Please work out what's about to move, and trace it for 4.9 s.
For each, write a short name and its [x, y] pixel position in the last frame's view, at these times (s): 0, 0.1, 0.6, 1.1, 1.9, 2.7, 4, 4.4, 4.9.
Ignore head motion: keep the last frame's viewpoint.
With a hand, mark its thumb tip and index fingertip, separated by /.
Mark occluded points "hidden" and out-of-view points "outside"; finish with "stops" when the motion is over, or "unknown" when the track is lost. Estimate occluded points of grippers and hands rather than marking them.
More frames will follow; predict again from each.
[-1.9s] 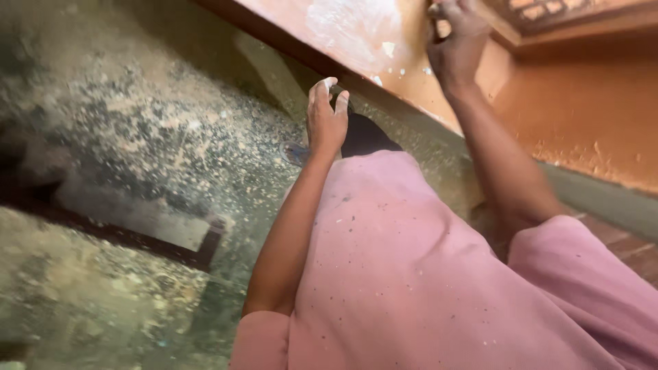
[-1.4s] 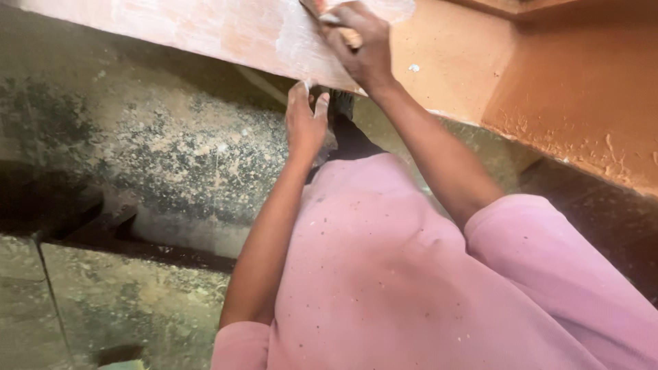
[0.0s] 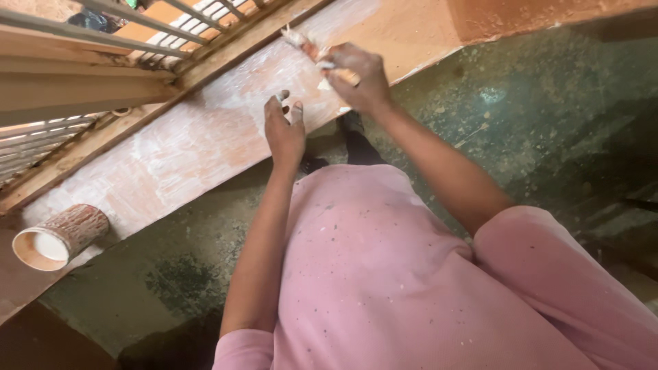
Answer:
wooden-handled paintbrush: [315, 53] [345, 30] [364, 18] [423, 11] [368, 50] [316, 105] [417, 70] [352, 115] [358, 119]
left hand: [298, 105]/[286, 95] [300, 102]/[287, 91] [313, 87]/[298, 76] [315, 87]/[300, 76] [295, 105]/[279, 95] [270, 128]/[256, 117] [316, 121]/[300, 111] [313, 121]/[297, 110] [316, 126]/[301, 114]
right hand: [333, 70]/[332, 59] [360, 48]/[362, 38] [375, 36]/[372, 28] [412, 35]/[412, 26] [367, 75]/[365, 62] [321, 125]/[321, 112] [413, 100]/[413, 85] [368, 128]/[369, 114] [364, 141]/[362, 128]

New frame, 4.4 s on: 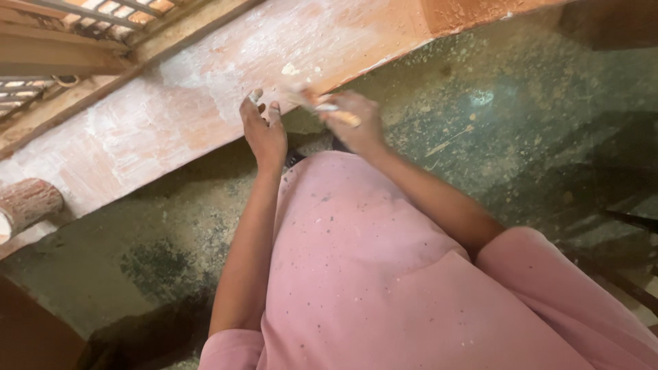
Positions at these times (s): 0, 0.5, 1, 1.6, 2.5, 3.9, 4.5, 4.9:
wooden-handled paintbrush: [309, 100] [317, 105] [377, 75] [398, 33] outside [415, 54] [422, 45] [312, 104]
left hand: [273, 105]/[258, 92] [277, 110]/[262, 97] [273, 108]/[259, 95] [283, 98]/[269, 85] [306, 82]/[294, 68] [305, 93]/[293, 77] [300, 95]/[287, 81] [282, 108]/[266, 96]
right hand: [326, 115]/[328, 100] [323, 129]/[321, 115] [376, 101]/[377, 88] [399, 49]/[404, 43] [400, 34]/[395, 16] [407, 81]/[409, 66] [419, 78]/[422, 63] [329, 123]/[329, 112]

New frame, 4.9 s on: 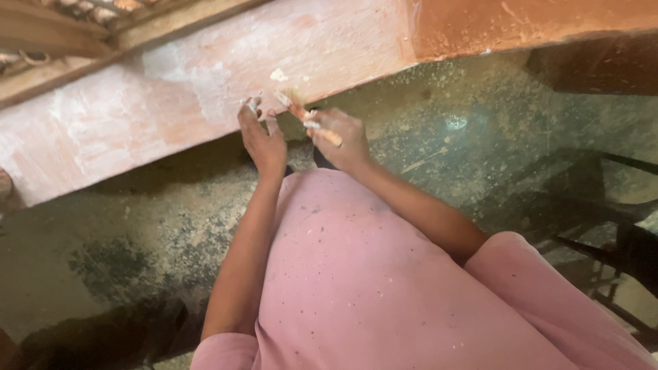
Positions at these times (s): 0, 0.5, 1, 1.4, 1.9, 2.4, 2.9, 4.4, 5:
wooden-handled paintbrush: [300, 112] [288, 129] [113, 242] outside outside outside outside outside outside
small patterned paint cup: [4, 185] [4, 185] [4, 185] [4, 185] [4, 185] outside [6, 163] [34, 301] outside
left hand: [270, 112]/[255, 99] [215, 178]/[202, 172] [174, 282]/[169, 279] [136, 301]/[133, 297] [11, 311]/[12, 301] outside/[6, 207] outside/[15, 183] [40, 314]/[60, 308] outside/[53, 368]
right hand: [315, 133]/[316, 121] [302, 148]/[296, 136] [124, 241]/[125, 228] outside outside outside outside outside outside

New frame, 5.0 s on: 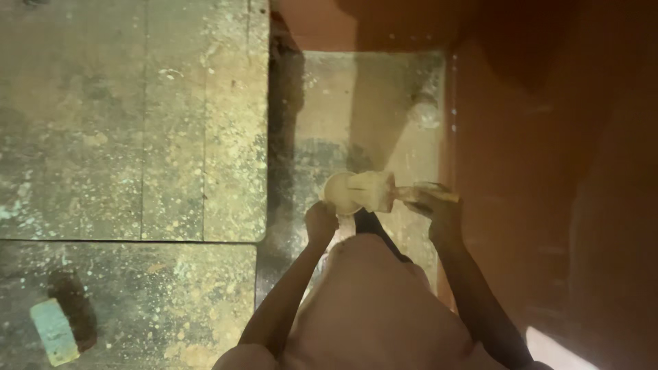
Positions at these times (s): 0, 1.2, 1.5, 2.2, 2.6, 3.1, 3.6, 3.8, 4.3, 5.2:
wooden-handled paintbrush: [391, 192] outside outside outside outside outside outside outside outside outside
small patterned paint cup: [343, 194] [242, 61] [229, 66] [214, 43] stops
left hand: [333, 211]/[330, 217] [240, 73]/[249, 83] [234, 79]/[235, 82] [227, 26]/[224, 34] outside outside outside outside outside outside
right hand: [419, 193]/[415, 192] outside outside outside outside outside outside outside outside outside

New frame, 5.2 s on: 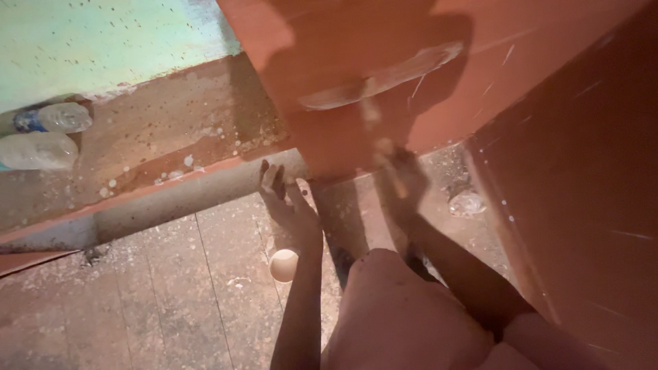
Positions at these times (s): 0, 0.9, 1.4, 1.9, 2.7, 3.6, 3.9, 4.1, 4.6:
wooden-handled paintbrush: [378, 134] [425, 106] [452, 104] [567, 80] [634, 61] [615, 60] [583, 70] outside [635, 66]
left hand: [289, 180]/[274, 167] [348, 161]/[328, 145] [406, 139]/[389, 124] [450, 122]/[433, 108] [478, 99]/[457, 79] [489, 92]/[471, 71] [488, 88]/[470, 68] [479, 96]/[464, 74] [475, 101]/[456, 82]
right hand: [382, 162]/[381, 151] [438, 145]/[444, 132] [457, 142]/[456, 130] [563, 100]/[569, 96] [612, 87]/[620, 81] [607, 82]/[611, 73] [608, 95]/[609, 85] [652, 75]/[656, 67] [622, 89]/[626, 81]

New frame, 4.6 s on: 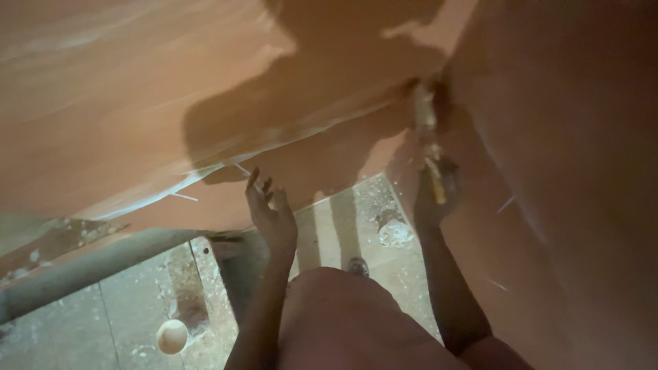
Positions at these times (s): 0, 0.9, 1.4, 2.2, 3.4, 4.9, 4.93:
wooden-handled paintbrush: [429, 139] [346, 161] [267, 186] [213, 204] [183, 233] [200, 225] [188, 230]
left hand: [277, 186]/[257, 169] [231, 207]/[209, 192] [169, 231]/[150, 216] [114, 270]/[99, 257] [132, 286]/[117, 278] [120, 280]/[104, 267] [116, 281]/[100, 270]
right hand: [421, 161]/[425, 153] [347, 187]/[348, 180] [282, 219]/[286, 209] [225, 238]/[223, 230] [200, 255]/[189, 242] [211, 253]/[205, 244] [203, 258]/[196, 247]

